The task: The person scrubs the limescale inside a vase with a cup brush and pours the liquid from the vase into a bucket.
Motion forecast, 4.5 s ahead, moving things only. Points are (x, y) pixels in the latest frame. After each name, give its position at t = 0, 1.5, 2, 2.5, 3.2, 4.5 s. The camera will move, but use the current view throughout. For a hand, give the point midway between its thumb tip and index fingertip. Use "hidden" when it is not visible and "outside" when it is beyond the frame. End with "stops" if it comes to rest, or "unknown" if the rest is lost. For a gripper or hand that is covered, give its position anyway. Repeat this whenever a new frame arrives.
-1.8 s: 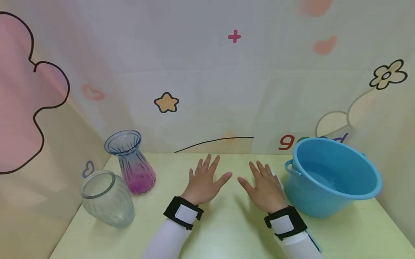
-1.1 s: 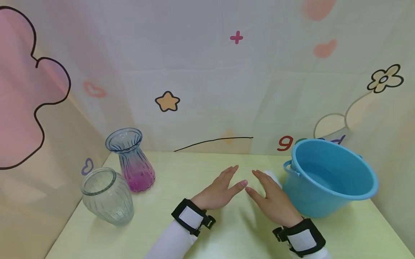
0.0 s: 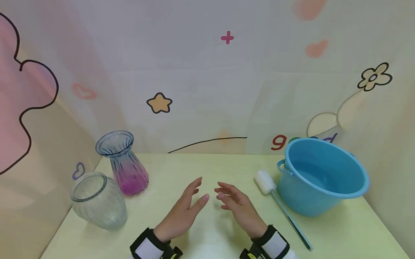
clear ribbed glass vase: (99, 202) (99, 202) (99, 202) (99, 202) (100, 204) (131, 196)
left hand: (209, 182) (73, 214) (79, 194) (90, 190) (92, 192) (141, 193)
right hand: (220, 184) (150, 208) (136, 206) (127, 205) (126, 206) (151, 194)

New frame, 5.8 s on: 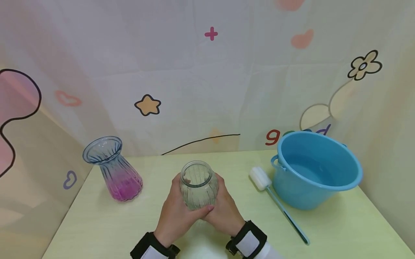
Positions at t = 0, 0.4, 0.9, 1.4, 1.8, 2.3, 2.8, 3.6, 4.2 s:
clear ribbed glass vase: (198, 187) (217, 185) (228, 181) stops
left hand: (202, 183) (218, 183) (227, 179) (230, 174) (235, 166) stops
right hand: (206, 187) (222, 185) (231, 183) (231, 183) (229, 183) (230, 182) (229, 182) (231, 183) (238, 186)

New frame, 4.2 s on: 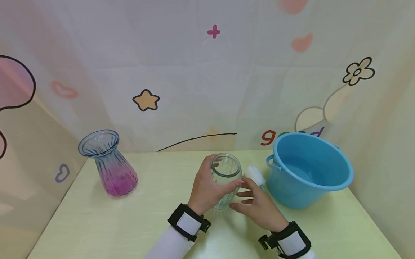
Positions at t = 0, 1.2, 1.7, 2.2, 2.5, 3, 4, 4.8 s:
cup brush with white sponge head and blue handle: (272, 201) (272, 201) (272, 201) (272, 201) (272, 201) (271, 201) (275, 190) (282, 191)
right hand: (234, 184) (270, 198) (281, 204) (281, 212) (280, 215) (281, 220) (285, 196) (302, 182)

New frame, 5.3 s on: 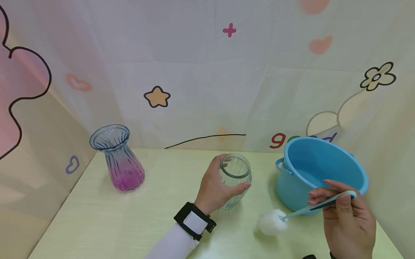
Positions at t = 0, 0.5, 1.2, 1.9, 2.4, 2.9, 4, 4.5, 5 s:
cup brush with white sponge head and blue handle: (306, 210) (325, 191) (324, 175) (278, 164) (269, 161) (249, 164) (239, 169) (237, 169) (235, 171)
right hand: (330, 184) (376, 185) (393, 182) (327, 164) (309, 152) (275, 149) (250, 150) (247, 150) (242, 150)

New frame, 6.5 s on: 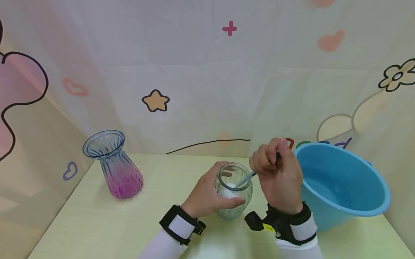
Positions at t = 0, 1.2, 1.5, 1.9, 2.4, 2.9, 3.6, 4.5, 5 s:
cup brush with white sponge head and blue handle: (250, 176) (234, 187) (233, 189) (235, 189) (249, 183) (246, 185) (241, 186) (245, 182) (249, 180)
right hand: (274, 150) (237, 162) (235, 163) (239, 163) (261, 158) (254, 163) (241, 160) (248, 158) (259, 157)

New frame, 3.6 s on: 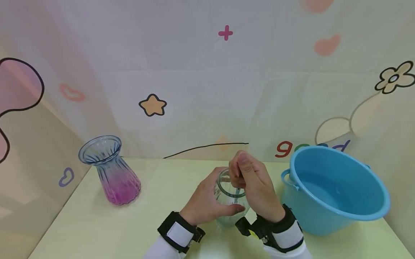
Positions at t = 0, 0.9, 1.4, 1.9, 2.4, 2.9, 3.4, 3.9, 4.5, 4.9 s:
cup brush with white sponge head and blue handle: (238, 191) (243, 187) (246, 185) (248, 183) (244, 183) (240, 184) (243, 182) (247, 179) (249, 179) (245, 179)
right hand: (238, 165) (246, 162) (256, 161) (261, 163) (254, 161) (243, 160) (249, 158) (263, 159) (267, 162) (260, 157)

